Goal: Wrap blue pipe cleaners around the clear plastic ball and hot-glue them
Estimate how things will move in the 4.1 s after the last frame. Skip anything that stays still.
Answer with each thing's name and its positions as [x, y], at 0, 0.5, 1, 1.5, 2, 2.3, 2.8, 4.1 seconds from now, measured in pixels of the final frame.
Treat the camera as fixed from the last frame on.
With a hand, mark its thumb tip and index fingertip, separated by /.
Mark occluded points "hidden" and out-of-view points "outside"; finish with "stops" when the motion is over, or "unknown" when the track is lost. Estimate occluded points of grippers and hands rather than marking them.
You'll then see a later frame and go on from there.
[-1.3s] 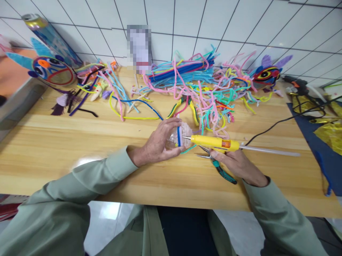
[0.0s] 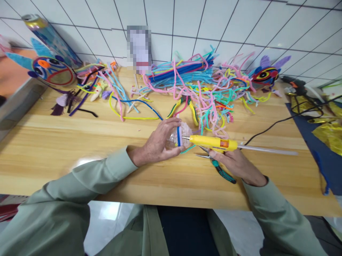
right hand: [207, 151]/[209, 157] [209, 153]/[210, 159] [208, 153]/[209, 158] [208, 153]/[204, 155] [207, 152]/[204, 154] [207, 153]/[207, 157] [205, 151]/[201, 151] [207, 153]/[201, 151]

